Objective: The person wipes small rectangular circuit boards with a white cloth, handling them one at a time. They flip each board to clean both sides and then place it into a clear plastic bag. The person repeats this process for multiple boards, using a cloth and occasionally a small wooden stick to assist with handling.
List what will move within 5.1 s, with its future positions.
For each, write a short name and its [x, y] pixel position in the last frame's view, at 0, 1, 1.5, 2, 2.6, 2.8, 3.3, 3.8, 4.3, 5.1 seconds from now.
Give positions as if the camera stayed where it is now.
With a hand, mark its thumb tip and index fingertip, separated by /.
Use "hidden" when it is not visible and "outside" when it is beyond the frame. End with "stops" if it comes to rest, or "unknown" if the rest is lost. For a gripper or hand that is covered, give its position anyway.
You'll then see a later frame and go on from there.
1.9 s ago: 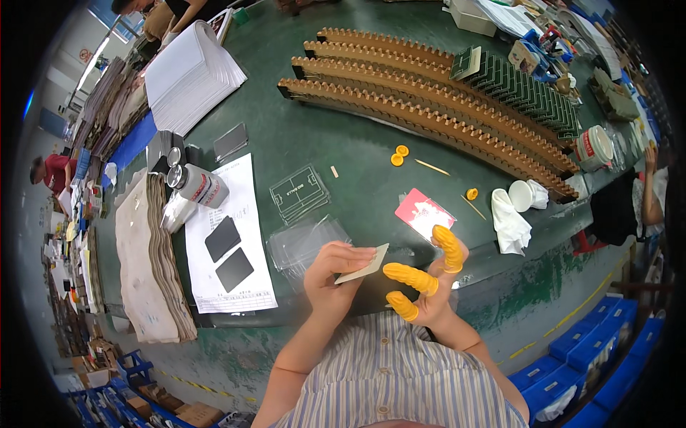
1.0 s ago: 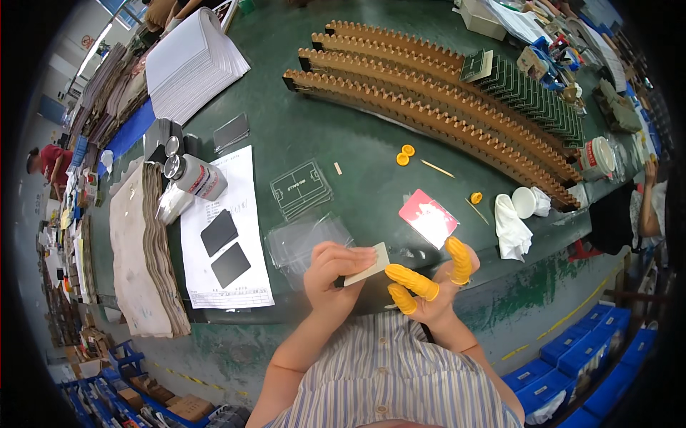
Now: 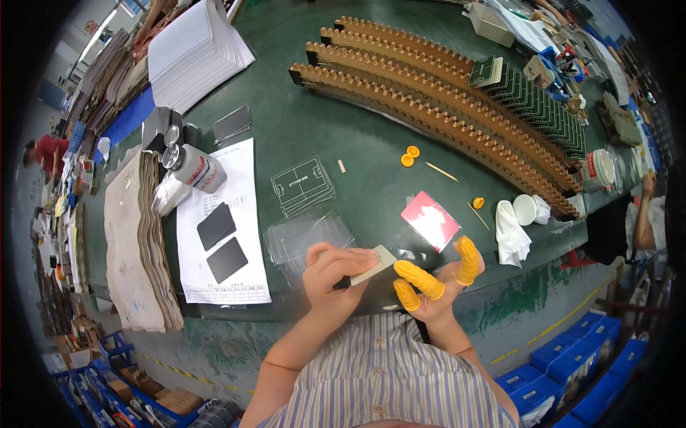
green soccer-pitch card with cream back: [373, 265] [368, 266] [360, 267] [367, 268] [362, 266] stops
left hand: [372, 267]/[369, 268] [371, 268]/[364, 267] [371, 269]/[354, 267] [372, 270]/[352, 269] [368, 270]/[345, 268] [367, 270]/[344, 268] [363, 267]/[345, 271] [360, 268]/[339, 272] [361, 268]/[337, 268] [368, 272]/[348, 270]
right hand: [393, 280]/[399, 265] [391, 288]/[401, 257] [377, 295]/[389, 259] [360, 300]/[363, 274] [365, 296]/[368, 274] [366, 293]/[369, 272] [355, 300]/[354, 281] [375, 286]/[377, 269] [435, 232]/[450, 209] [428, 230]/[439, 213]

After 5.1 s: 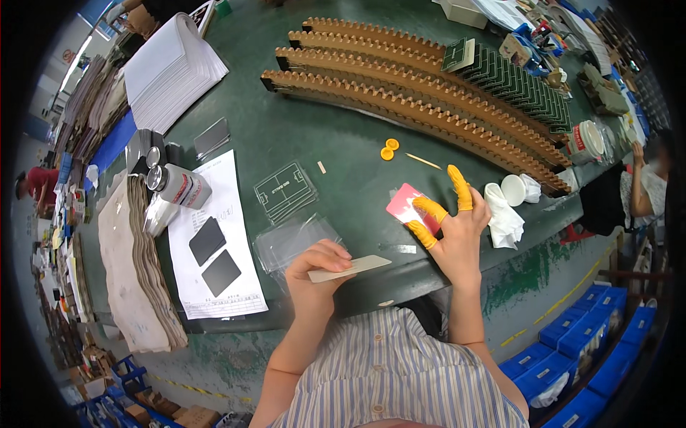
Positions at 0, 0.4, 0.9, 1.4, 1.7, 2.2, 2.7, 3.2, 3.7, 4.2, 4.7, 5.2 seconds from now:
right hand: [416, 222]/[425, 204] [420, 232]/[433, 208] [367, 297]/[367, 278] [368, 290]/[370, 268] [370, 289]/[372, 267] [369, 288]/[368, 270] [375, 281]/[376, 263] [363, 293]/[362, 275] [382, 278]/[390, 254] [350, 305]/[346, 288] [354, 300]/[350, 281] [357, 295]/[352, 279]

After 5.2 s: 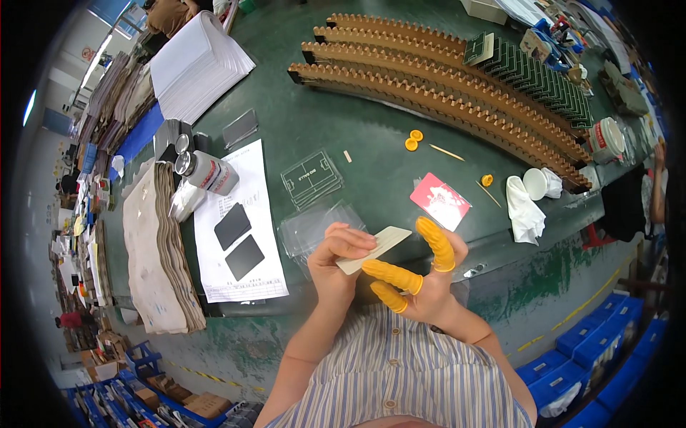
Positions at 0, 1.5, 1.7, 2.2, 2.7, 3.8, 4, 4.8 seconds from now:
green soccer-pitch card with cream back: [374, 249] [382, 251] [384, 247] [396, 259] [388, 260] [289, 288] [280, 291] [310, 288]
white wiping cloth: [523, 211] [523, 211] [523, 211] [523, 211] [530, 226] [177, 150] [189, 157] [246, 176]
left hand: [374, 252]/[361, 257] [384, 248]/[362, 241] [389, 243]/[367, 236] [397, 250]/[388, 239] [386, 253]/[379, 237] [292, 289]/[272, 271] [283, 290]/[265, 275] [313, 284]/[302, 274]
right hand: [378, 281]/[373, 264] [422, 260]/[447, 219] [421, 260]/[444, 216] [512, 204]/[526, 192] [539, 209]/[534, 204] [199, 146]/[190, 147] [206, 145]/[198, 149] [287, 178]/[253, 175]

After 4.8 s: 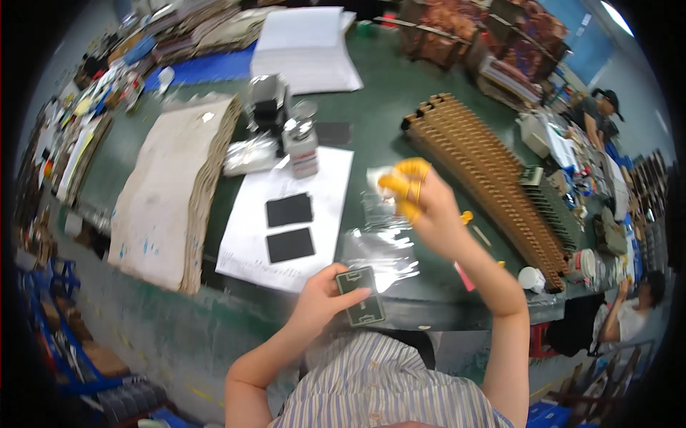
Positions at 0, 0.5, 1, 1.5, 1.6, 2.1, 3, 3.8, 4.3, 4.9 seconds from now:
green soccer-pitch card with cream back: [360, 296] [419, 300] [444, 312] [443, 319] [443, 319] [444, 316] [444, 313] [442, 297] [440, 288] [442, 307]
white wiping cloth: [382, 180] [519, 262] [518, 285] [515, 291] [510, 291] [516, 290] [512, 285] [507, 299] [540, 291] [525, 285]
left hand: [367, 294]/[356, 282] [422, 294]/[413, 281] [448, 310]/[442, 294] [447, 319]/[444, 303] [447, 320]/[444, 304] [449, 316]/[444, 301] [448, 311]/[440, 301] [447, 292]/[437, 282] [441, 281]/[431, 272] [441, 306]/[434, 295]
right hand: [401, 200]/[381, 182] [482, 279]/[477, 260] [478, 307]/[473, 289] [467, 311]/[469, 300] [464, 312]/[466, 299] [469, 312]/[473, 300] [466, 308]/[467, 295] [463, 323]/[466, 312] [481, 313]/[494, 295] [457, 306]/[483, 274]

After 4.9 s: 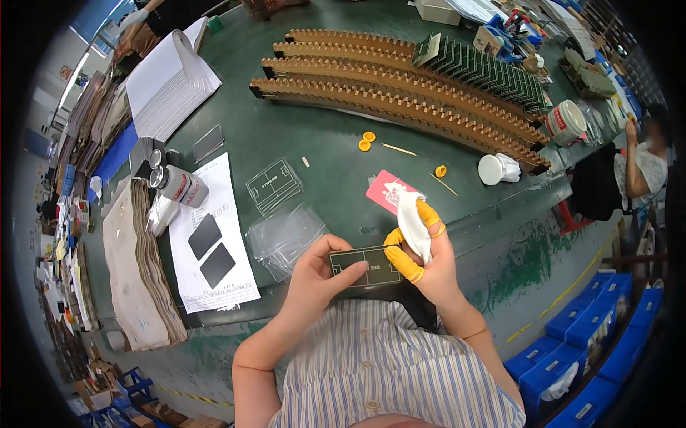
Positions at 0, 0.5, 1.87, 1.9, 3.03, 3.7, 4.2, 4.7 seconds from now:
white wiping cloth: [414, 224] [417, 244] [399, 271] [404, 266] [410, 241] [396, 247] [387, 257] [403, 251]
right hand: [388, 256]/[410, 201] [418, 254]/[413, 246] [397, 272]/[390, 259] [399, 269]/[394, 256] [422, 255]/[412, 246] [407, 262]/[400, 254] [404, 267]/[395, 259] [415, 262]/[407, 254]

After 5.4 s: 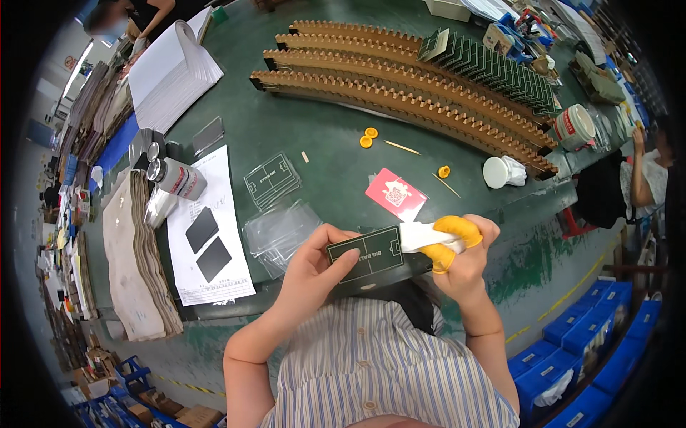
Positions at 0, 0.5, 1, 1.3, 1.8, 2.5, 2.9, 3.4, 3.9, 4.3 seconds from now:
green soccer-pitch card with cream back: [366, 254] [367, 254] [364, 244] [364, 247] [366, 251] [372, 254] [384, 268] [396, 284] [385, 249] [382, 252]
white wiping cloth: [420, 236] [411, 238] [430, 259] [414, 261] [464, 232] [454, 230] [456, 226] [428, 235] [440, 233] [434, 234]
left hand: [358, 254]/[352, 250] [356, 251]/[353, 246] [352, 243]/[348, 240] [354, 246]/[348, 243] [354, 247]/[350, 244] [364, 253]/[357, 244] [381, 281]/[374, 244] [397, 292]/[396, 221] [381, 257]/[372, 208] [380, 259]/[367, 209]
right hand: [433, 254]/[420, 242] [425, 258]/[413, 245] [431, 274]/[426, 266] [422, 273]/[417, 267] [456, 252]/[457, 239] [440, 256]/[450, 226] [441, 255]/[453, 222] [402, 274]/[423, 216] [422, 258]/[446, 210] [446, 251]/[432, 210]

